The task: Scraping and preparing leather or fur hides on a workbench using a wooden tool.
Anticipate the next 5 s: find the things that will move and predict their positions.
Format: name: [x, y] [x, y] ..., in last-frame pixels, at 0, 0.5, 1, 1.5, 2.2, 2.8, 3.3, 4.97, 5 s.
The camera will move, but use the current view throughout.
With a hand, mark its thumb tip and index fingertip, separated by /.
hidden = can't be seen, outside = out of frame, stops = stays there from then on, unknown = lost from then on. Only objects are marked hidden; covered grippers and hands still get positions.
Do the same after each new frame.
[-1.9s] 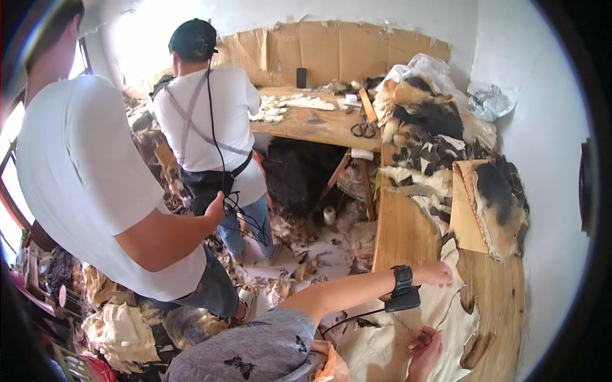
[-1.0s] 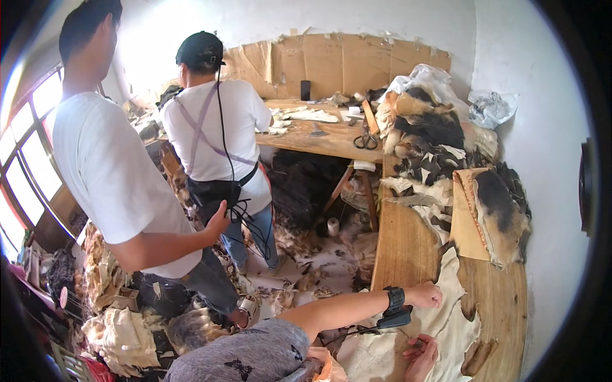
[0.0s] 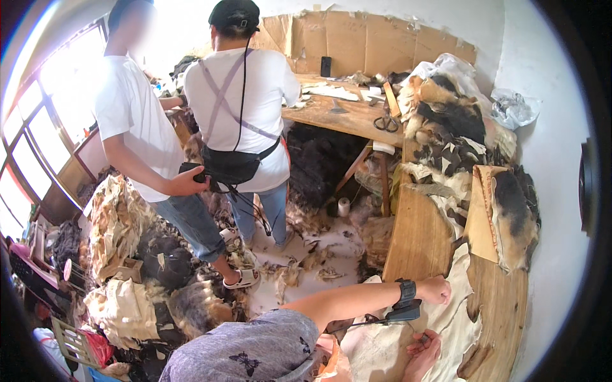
cream-colored stitched fur hide: [446, 350] [447, 350] [445, 353] [387, 372] [408, 362] [405, 353] [411, 360] stops
left hand: [442, 301]/[441, 303] [442, 300]/[441, 303] [442, 299]/[442, 303] [442, 299]/[436, 300] [464, 288]/[460, 280] [467, 284]/[461, 276] [472, 268]/[470, 266] [433, 322]/[457, 303] [433, 322]/[457, 303]
right hand: [437, 337]/[424, 330] [443, 336]/[429, 332] [442, 337]/[428, 332] [436, 337]/[421, 333] [410, 357]/[407, 354] [396, 372]/[404, 363] [421, 367]/[419, 362] [456, 366]/[452, 376] [456, 366]/[452, 376]

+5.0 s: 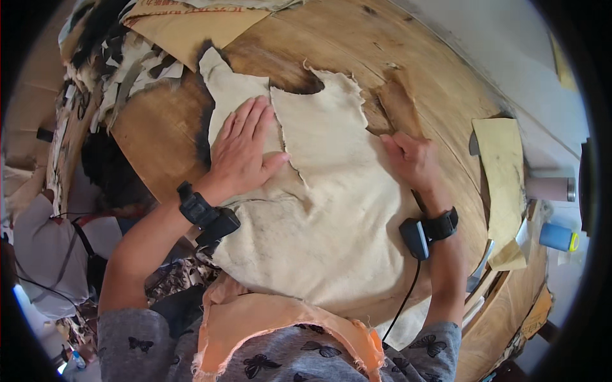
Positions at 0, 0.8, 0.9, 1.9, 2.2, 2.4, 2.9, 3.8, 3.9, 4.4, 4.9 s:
cream-colored stitched fur hide: [321, 210] [317, 209] [315, 208] [311, 194] [316, 203] [337, 209] [335, 224] [339, 211] [339, 215] [348, 237] [347, 234]
left hand: [278, 153]/[269, 107] [285, 129]/[265, 87] [282, 126]/[263, 86] [272, 133]/[260, 90] [273, 130]/[260, 88] [272, 125]/[263, 86] [288, 154]/[297, 118] [281, 152]/[294, 112] unknown
right hand: [384, 140]/[398, 151] [340, 70]/[344, 66] [331, 70]/[337, 65] [363, 63]/[373, 75] [370, 63]/[379, 74] [484, 101]/[465, 108] [442, 208]/[439, 208] [428, 209]/[432, 222] [427, 205]/[429, 215] [448, 236]/[449, 239] [448, 234]/[448, 237]

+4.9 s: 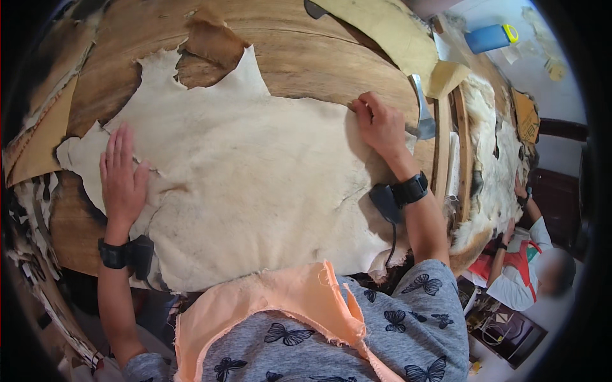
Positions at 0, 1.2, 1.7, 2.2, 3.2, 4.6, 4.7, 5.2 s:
cream-colored stitched fur hide: [247, 181] [217, 190] [247, 190] [265, 181] [269, 182] [246, 181] [238, 181] [250, 187]
left hand: [141, 162]/[128, 128] [147, 141]/[122, 114] [142, 135]/[121, 109] unknown
right hand: [355, 102]/[359, 104] [361, 146]/[361, 118] [350, 151]/[354, 118] [417, 137]/[417, 131] [395, 118]/[398, 118] [417, 121]/[423, 124] [412, 133]/[420, 139] [406, 142]/[415, 143]

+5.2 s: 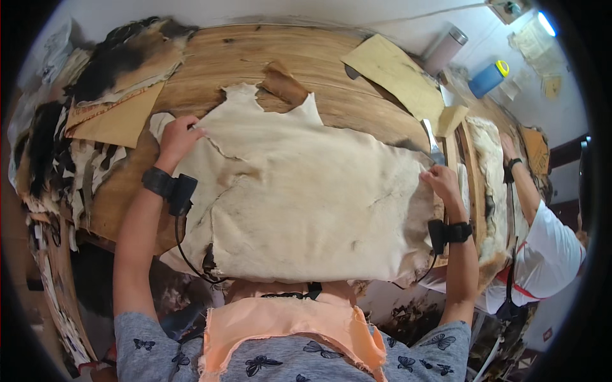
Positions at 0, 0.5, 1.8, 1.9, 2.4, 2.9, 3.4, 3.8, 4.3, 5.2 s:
cream-colored stitched fur hide: [301, 196] [295, 142] [290, 161] [290, 161] [291, 152] [287, 149] [293, 155] [294, 156] [294, 157] [303, 159]
left hand: [205, 130]/[197, 125] [188, 51]/[182, 46] [210, 204]/[204, 180] [204, 195]/[198, 174] [215, 170]/[204, 178] [214, 168]/[204, 179] [211, 185]/[199, 197] [209, 184]/[199, 192] [206, 187]/[197, 189] [223, 201]/[229, 195]
right hand: [422, 174]/[430, 177] [429, 106]/[436, 98] [376, 209]/[376, 179] [367, 206]/[366, 177] [252, 184]/[246, 152] [252, 187]/[246, 156] stops

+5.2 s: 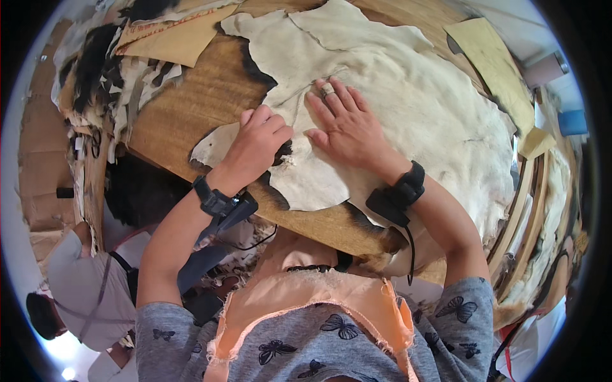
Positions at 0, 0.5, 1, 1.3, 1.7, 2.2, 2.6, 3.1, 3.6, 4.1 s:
left hand: [280, 140]/[288, 135] [265, 156]/[263, 157] [284, 170]/[269, 176] [286, 172]/[273, 177] [277, 185]/[262, 191] [269, 186]/[257, 186] [283, 177]/[289, 164] [266, 177]/[266, 179] [263, 189]/[264, 178] [279, 171]/[278, 170]

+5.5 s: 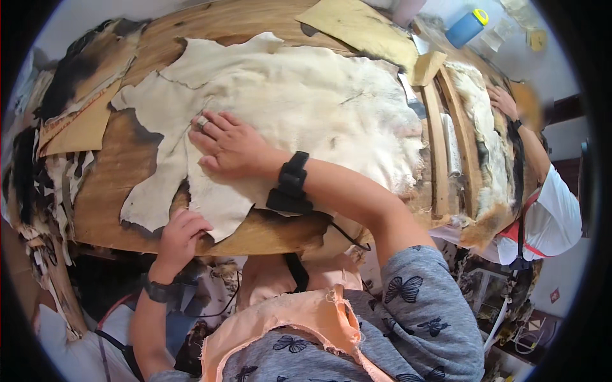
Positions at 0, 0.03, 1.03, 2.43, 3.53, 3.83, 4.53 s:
cream-colored stitched fur hide: [277, 119] [276, 120] [293, 119] [303, 114] [313, 127] stops
left hand: [200, 235]/[206, 228] [199, 234]/[206, 229] [207, 222]/[203, 226] [362, 116]/[370, 105] [363, 122]/[367, 97] [368, 122]/[371, 98] [387, 110]/[388, 94]
right hand: [203, 159]/[194, 131] [204, 159]/[194, 131] [301, 145]/[303, 127] [385, 195]/[386, 177] [397, 209]/[397, 191] [422, 185]/[425, 179] [402, 166]/[411, 177]

